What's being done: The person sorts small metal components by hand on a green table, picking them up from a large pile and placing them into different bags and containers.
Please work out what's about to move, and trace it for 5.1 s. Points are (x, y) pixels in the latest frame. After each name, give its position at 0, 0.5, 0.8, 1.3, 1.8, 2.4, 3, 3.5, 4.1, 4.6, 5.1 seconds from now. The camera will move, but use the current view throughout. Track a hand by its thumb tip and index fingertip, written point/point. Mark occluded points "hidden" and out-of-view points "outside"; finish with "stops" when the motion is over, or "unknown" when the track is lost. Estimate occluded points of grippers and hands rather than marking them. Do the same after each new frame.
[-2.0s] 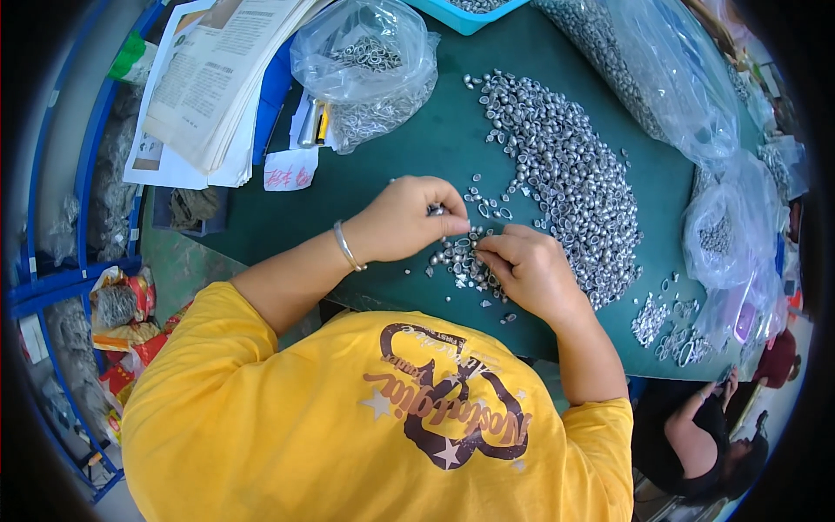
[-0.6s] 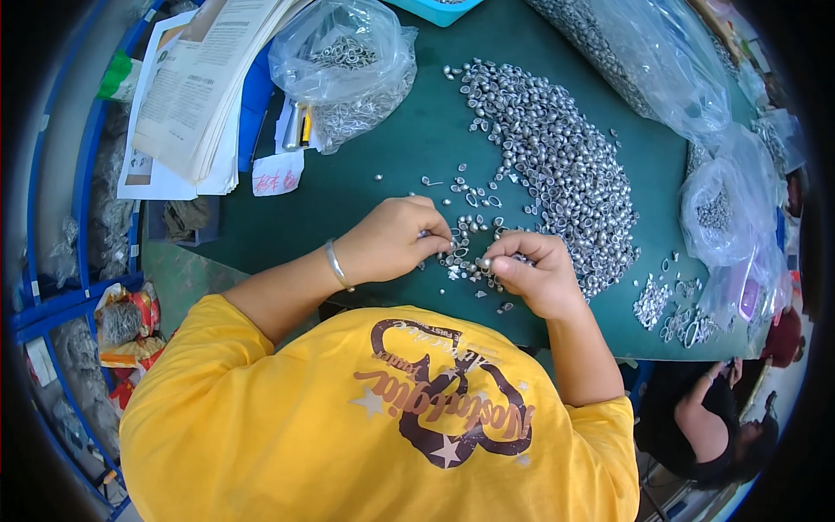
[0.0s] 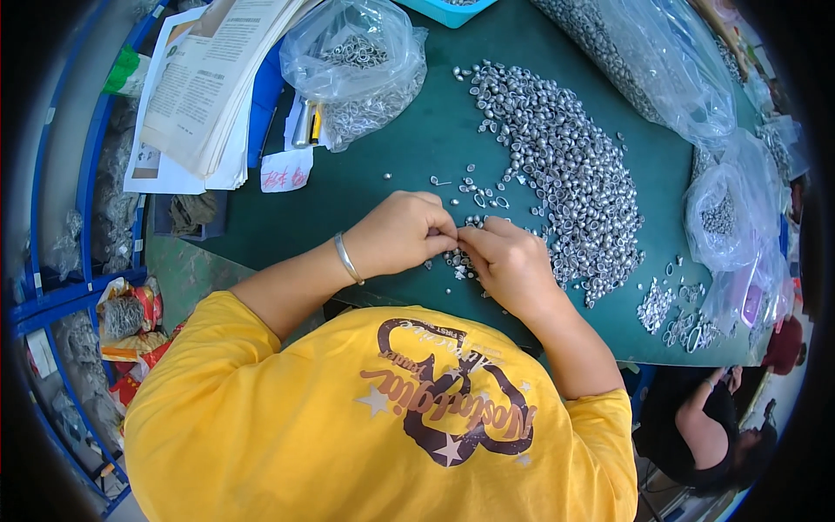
handful of small silver metal caps: (433, 232) (415, 223) (401, 229) (416, 222) (429, 216) (437, 222) (440, 221) (442, 220) (524, 177) (582, 148) hidden
handful of small silver metal caps: (526, 251) (524, 239) (519, 250) (532, 250) (547, 262) (566, 252) (554, 246) (544, 241) (570, 189) (587, 150) hidden
left hand: (450, 246)/(451, 238) (441, 217)/(449, 218) (440, 219)/(451, 216) (454, 256)/(457, 249) (452, 232)/(453, 224) (450, 236)/(464, 232) (455, 267)/(455, 259) (472, 236)/(475, 234) (554, 216)/(546, 210) (535, 156)/(552, 99) (424, 152)/(425, 109)
right hand: (473, 247)/(469, 239) (492, 239)/(487, 232) (487, 252)/(485, 251) (527, 227)/(521, 231) (515, 256)/(515, 252) (569, 255)/(562, 253) (514, 228)/(514, 220) (550, 231)/(540, 227) (527, 158)/(507, 162) (602, 129)/(597, 123) (705, 45)/(700, 37)

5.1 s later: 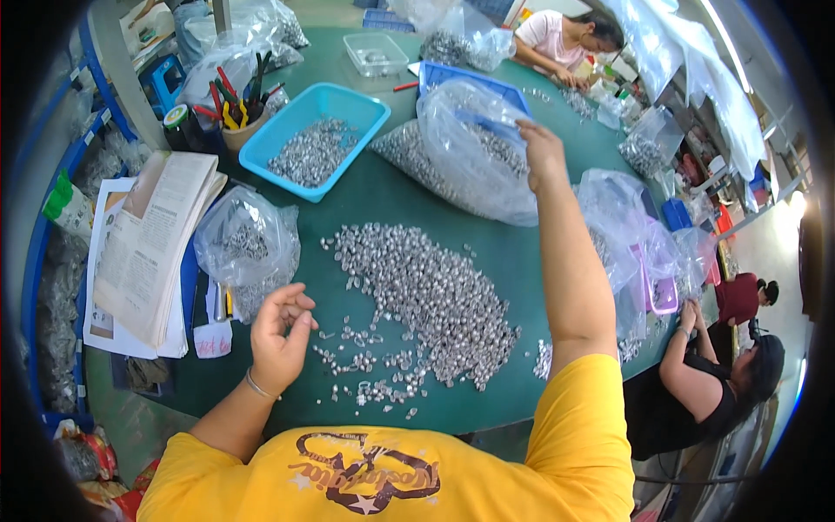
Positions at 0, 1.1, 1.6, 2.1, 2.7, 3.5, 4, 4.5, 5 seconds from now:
handful of small silver metal caps: hidden hidden hidden (351, 369) (363, 373) (379, 376) (373, 375) (366, 373) (360, 371)
handful of small silver metal caps: hidden hidden (424, 375) (419, 383) (414, 392) (423, 381) (425, 388) (426, 396) (431, 397)
left hand: (307, 317)/(300, 286) (384, 374)/(389, 366) (418, 380)/(419, 371) (375, 366)/(379, 359) (372, 389)/(374, 383) (369, 371)/(380, 369) (382, 389)/(382, 383) (385, 388)/(385, 383) (378, 378)/(385, 373)
right hand: (521, 128)/(518, 122) (409, 364)/(405, 361) (427, 377)/(426, 370) (412, 378)/(410, 373) (419, 392)/(412, 386) (428, 382)/(420, 375) (415, 395)/(415, 390) (431, 389)/(424, 386) (405, 398)/(402, 395)

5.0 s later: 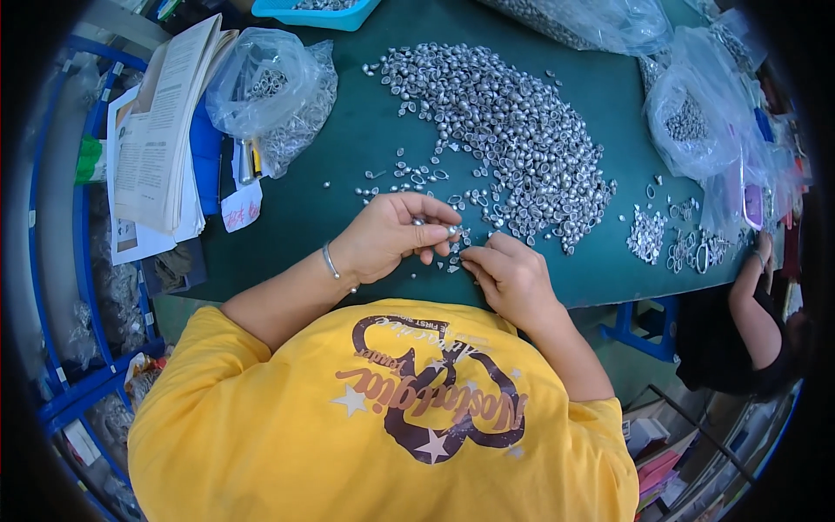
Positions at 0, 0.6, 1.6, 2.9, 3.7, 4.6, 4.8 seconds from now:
handful of small silver metal caps: (420, 222) (444, 235) hidden (512, 225) (500, 189) hidden hidden
handful of small silver metal caps: (511, 260) (518, 263) (519, 263) (551, 261) hidden hidden (558, 213)
left hand: (443, 231)/(452, 225) (471, 251)/(479, 246) (466, 234)/(472, 233) (507, 219)/(518, 219) (487, 175)/(494, 179) (504, 172)/(505, 166) (488, 175)/(491, 165)
right hand: (477, 260)/(473, 256) (486, 259)/(489, 258) (526, 252)/(517, 248) (553, 244)/(549, 235) (520, 227)/(519, 216) (543, 204)/(545, 194) (539, 200)/(545, 196)

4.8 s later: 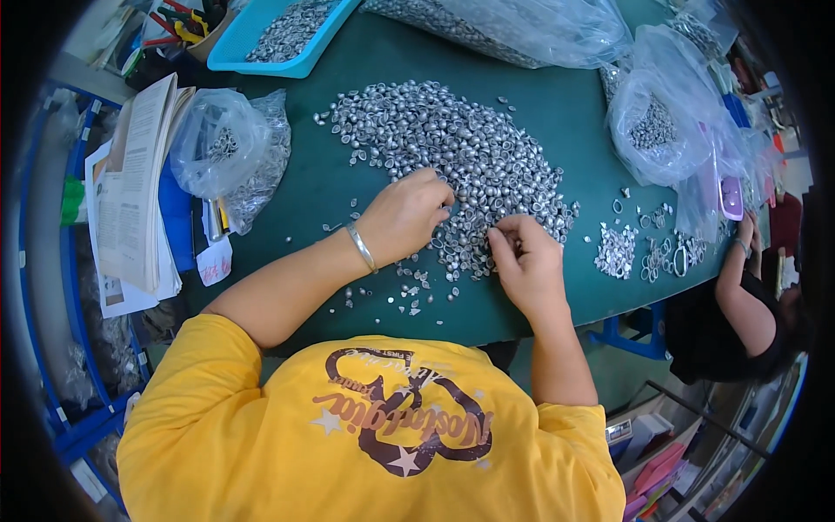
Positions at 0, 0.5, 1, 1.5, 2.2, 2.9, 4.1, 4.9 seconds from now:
handful of small silver metal caps: hidden (458, 227) (456, 237) (410, 194) (440, 208) (427, 218) hidden hidden
handful of small silver metal caps: (517, 244) (510, 241) (504, 253) (508, 248) (515, 241) (504, 238) hidden (506, 231)
left hand: (444, 213)/(445, 203) (453, 223)/(464, 219) (450, 232)/(462, 226) (436, 203)/(439, 201) (461, 222)/(462, 211) (456, 241)/(458, 223) unknown
right hand: (496, 233)/(502, 228) (493, 226)/(494, 222) (501, 236)/(493, 225) (489, 229)/(488, 230) (481, 234)/(481, 224) (481, 240)/(481, 227) (491, 201)/(493, 197) (515, 227)/(495, 223)

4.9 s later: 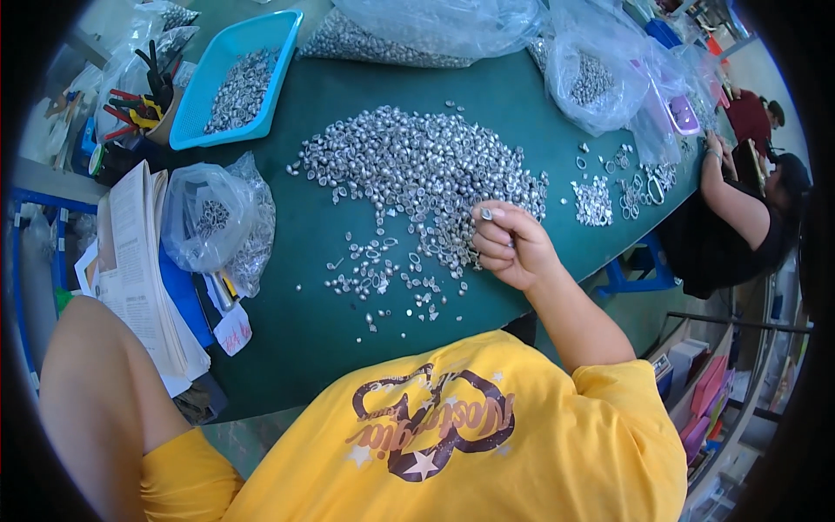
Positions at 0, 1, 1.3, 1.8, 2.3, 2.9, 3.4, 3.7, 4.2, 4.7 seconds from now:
handful of small silver metal caps: hidden hidden hidden hidden hidden (439, 207) (425, 226) (450, 237) (452, 241) (426, 221)
handful of small silver metal caps: (491, 217) hidden hidden hidden (503, 207) (495, 204) (487, 201) (462, 220) (491, 239) hidden
left hand: (127, 451)/(150, 448) (139, 419)/(155, 414) (138, 466)/(150, 459) unknown
right hand: (497, 211)/(478, 213) (476, 206)/(466, 200) (474, 200)/(457, 194) (456, 200)/(446, 196) (485, 216)/(479, 210) (464, 181)/(460, 172) (460, 204)/(455, 199) (470, 218)/(457, 212) (463, 235)/(455, 224) (452, 180)/(452, 172)

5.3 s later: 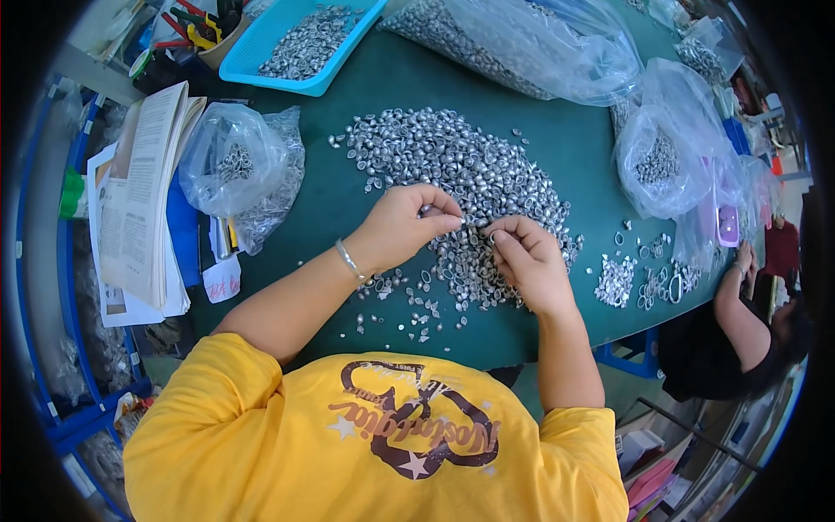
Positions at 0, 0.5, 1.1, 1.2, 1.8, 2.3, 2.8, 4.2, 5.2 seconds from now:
handful of small silver metal caps: (431, 213) (433, 242) (378, 202) (398, 195) (404, 219) (410, 241) (412, 246) (399, 215) (373, 254)
handful of small silver metal caps: hidden (509, 274) hidden hidden hidden (491, 257) (479, 255) (478, 248) (483, 258)
left hand: (457, 222)/(454, 217) (462, 259)/(467, 242) (395, 179)/(403, 176) (426, 197)/(426, 192) (440, 222)/(440, 217) (443, 254)/(442, 245) (437, 248)/(440, 245) (430, 231)/(425, 216) (401, 213)/(400, 211)
right hand: (498, 235)/(488, 235) (501, 247)/(491, 238) (465, 219)/(460, 202) (465, 213)/(452, 197) (461, 217)/(462, 207) (460, 253)/(460, 242) (483, 251)/(467, 252) (464, 219)/(453, 216) (497, 226)/(483, 236)

